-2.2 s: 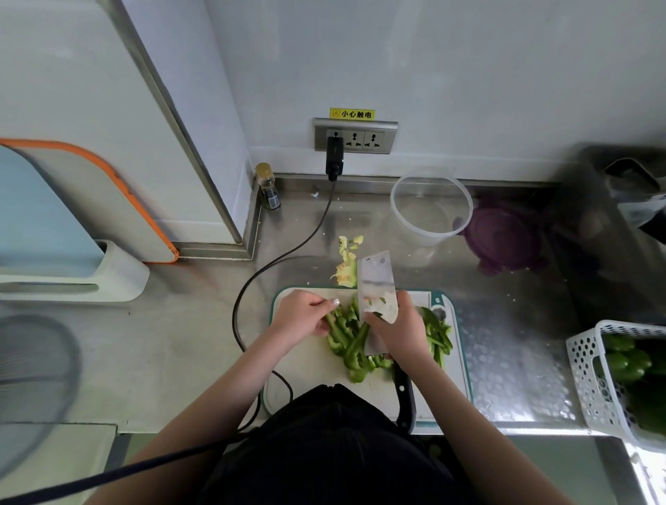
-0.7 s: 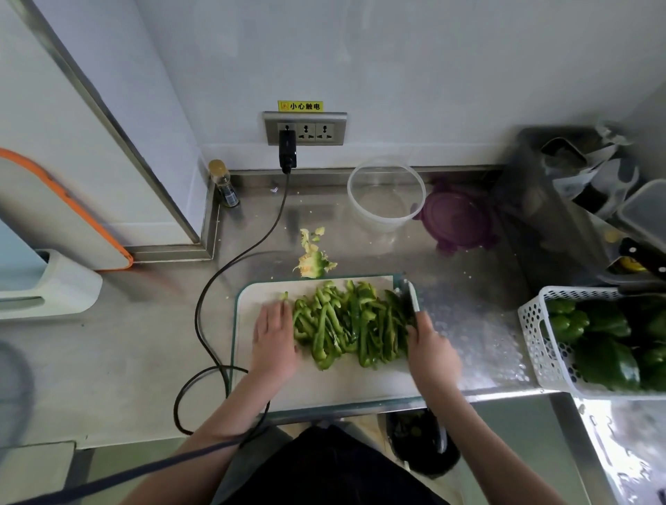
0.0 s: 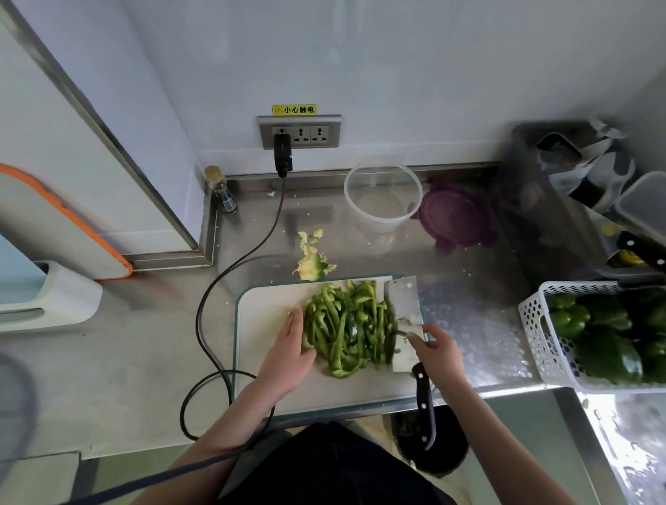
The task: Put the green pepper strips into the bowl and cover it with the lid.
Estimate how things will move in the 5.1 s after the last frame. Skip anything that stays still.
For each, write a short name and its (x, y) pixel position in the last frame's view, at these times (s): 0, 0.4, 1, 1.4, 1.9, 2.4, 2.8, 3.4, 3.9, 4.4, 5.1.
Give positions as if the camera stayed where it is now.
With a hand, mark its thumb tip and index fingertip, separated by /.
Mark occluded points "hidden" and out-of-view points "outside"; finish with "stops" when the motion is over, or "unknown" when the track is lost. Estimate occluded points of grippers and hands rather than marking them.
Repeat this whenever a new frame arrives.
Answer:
clear round plastic bowl: (383, 195) (383, 195) (383, 195) (385, 193) (364, 262) (309, 334) (252, 382) (231, 382) (252, 380) (288, 458) outside
white cutting board with teal edge: (331, 347) (331, 347) (331, 347) (331, 347) (331, 347) (331, 347) (331, 347) (333, 343) (362, 334) (359, 336) (341, 341)
left hand: (310, 344)/(297, 302) (296, 342)/(287, 303) (269, 346)/(265, 315) (229, 357)/(236, 337) outside/(205, 492) (255, 351)/(272, 357) (222, 391)/(225, 373) (200, 392)/(202, 381) (223, 388)/(223, 375) (248, 446)/(252, 450) (227, 502)/(229, 475)
right hand: (409, 332)/(415, 331) (439, 333)/(435, 323) (400, 238)/(405, 218) (382, 224)/(384, 228) (371, 311)/(364, 308) (319, 400)/(314, 398) (348, 405)/(353, 365) (362, 391)/(402, 378) (413, 370)/(438, 340) (357, 303)/(363, 275) (311, 428)/(293, 404)

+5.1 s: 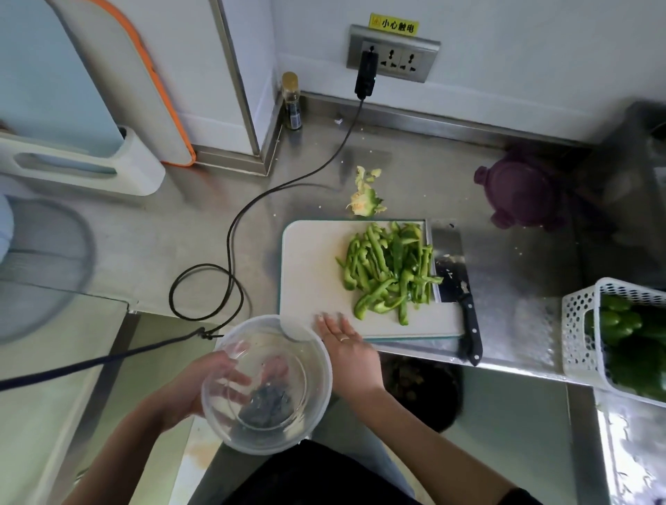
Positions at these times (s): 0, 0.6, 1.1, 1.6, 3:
pile of green pepper strips: (388, 269) (385, 266) (372, 270) (373, 269) (383, 284)
clear round plastic bowl: (266, 384) (296, 418) (348, 403) stops
left hand: (249, 373)/(250, 358) (274, 409)/(277, 390) (317, 388)/(321, 380) (320, 384)/(321, 384) (320, 386)/(320, 389)
right hand: (328, 344)/(316, 321) (342, 276)/(367, 235) (352, 304)/(334, 259) (342, 298)/(343, 257) (439, 227)/(424, 211)

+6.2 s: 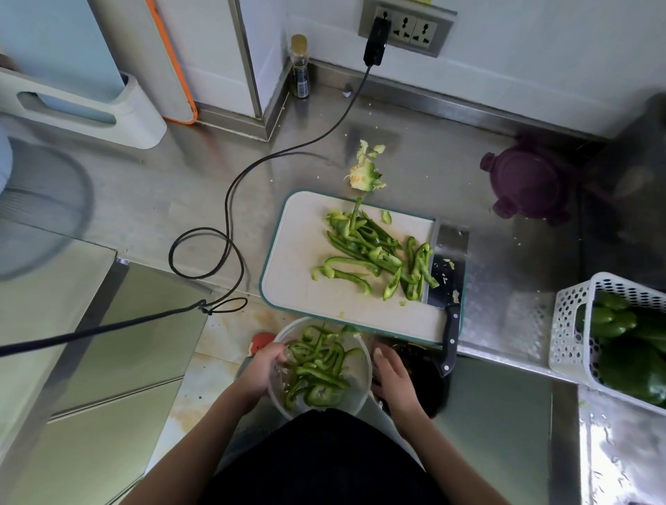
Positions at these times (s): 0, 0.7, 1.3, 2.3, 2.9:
pile of green pepper strips: (373, 253) (374, 257) (313, 376) (316, 371) (315, 370)
right hand: (374, 349)/(369, 345) (350, 276)/(343, 247) (331, 356)/(321, 345) (337, 298)/(340, 278) (340, 275)/(335, 240)

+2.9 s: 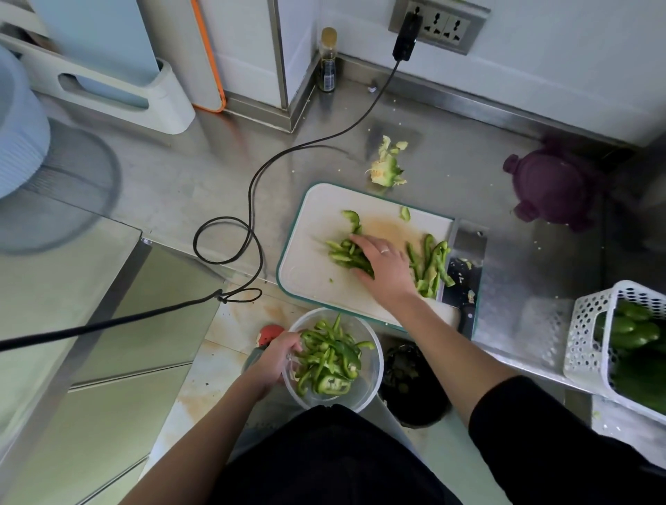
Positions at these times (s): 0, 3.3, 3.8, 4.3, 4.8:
cleaver with black handle: (465, 288) (462, 286) (482, 289) (418, 271) (415, 281)
right hand: (356, 268)/(353, 233) (451, 313)/(475, 304) (471, 317)/(477, 316) (410, 306)/(415, 289) (417, 314)/(419, 299)

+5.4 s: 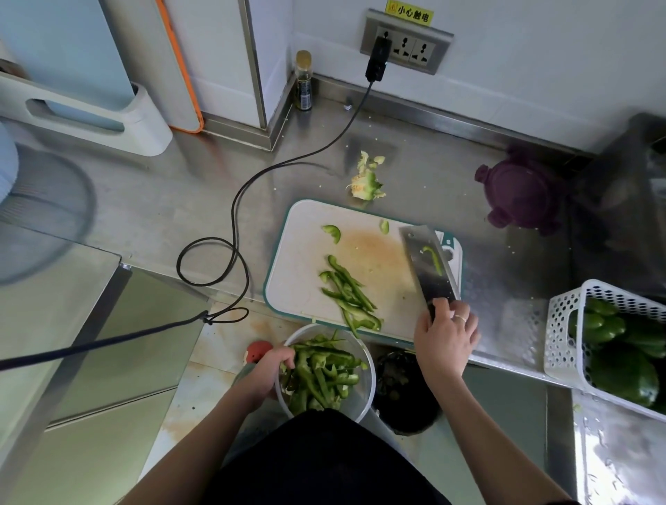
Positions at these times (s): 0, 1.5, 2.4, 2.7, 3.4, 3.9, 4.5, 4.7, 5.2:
pile of green pepper strips: (322, 375) (320, 370) (318, 371) (321, 378) (337, 314) (348, 258) (345, 234) stops
clear round plastic bowl: (326, 375) (323, 377) (324, 376) (326, 380) (339, 322) (351, 251) (341, 231) (347, 228) (347, 228)
purple lid with clip tabs: (519, 194) (519, 194) (519, 194) (519, 194) (519, 194) (519, 194) (519, 194) (519, 194) (501, 202)
left hand: (291, 364)/(292, 362) (287, 371)/(279, 367) (295, 368)/(287, 366) (295, 374)/(297, 375) (306, 301)/(298, 287) (303, 221)/(299, 233) (304, 201)/(301, 216) (314, 201)/(316, 197) (314, 200)/(317, 205)
right hand: (430, 316)/(435, 305) (330, 322)/(321, 295) (332, 398)/(311, 368) (353, 394)/(325, 376) (387, 303)/(382, 280) (398, 242)/(397, 228) (409, 214)/(399, 217) (472, 198)/(485, 188) (476, 219)/(484, 207)

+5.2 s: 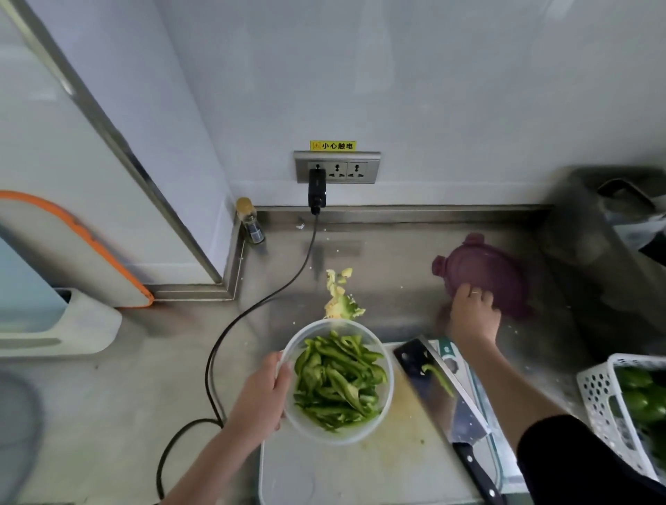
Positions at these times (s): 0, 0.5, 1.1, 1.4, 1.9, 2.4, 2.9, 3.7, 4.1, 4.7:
pile of green pepper strips: (338, 380) (338, 380) (338, 380) (338, 380) (338, 380) (337, 396) (343, 407) (343, 407) (343, 407) (340, 392)
clear round plastic bowl: (336, 381) (331, 386) (331, 386) (331, 386) (331, 386) (335, 400) (341, 409) (341, 409) (341, 409) (340, 395)
purple lid with clip tabs: (482, 278) (384, 266) (337, 369) (333, 379) (333, 382) (340, 392) (344, 400) (348, 404) (341, 387) (342, 386)
left hand: (291, 359)/(295, 361) (295, 311)/(292, 307) (294, 376)/(277, 390) (291, 382)/(269, 339) (322, 340)/(316, 316) (311, 361)/(298, 349) (346, 355)/(346, 331) (331, 362)/(329, 341) (312, 343)/(297, 317) (313, 338)/(312, 325)
right hand: (465, 307)/(468, 291) (448, 289)/(450, 285) (390, 360)/(393, 375) (386, 372)/(405, 354) (360, 342)/(373, 322) (355, 332)/(363, 314) (389, 377)/(395, 371) (386, 387)/(411, 380) (395, 394)/(429, 379) (391, 405)/(399, 400)

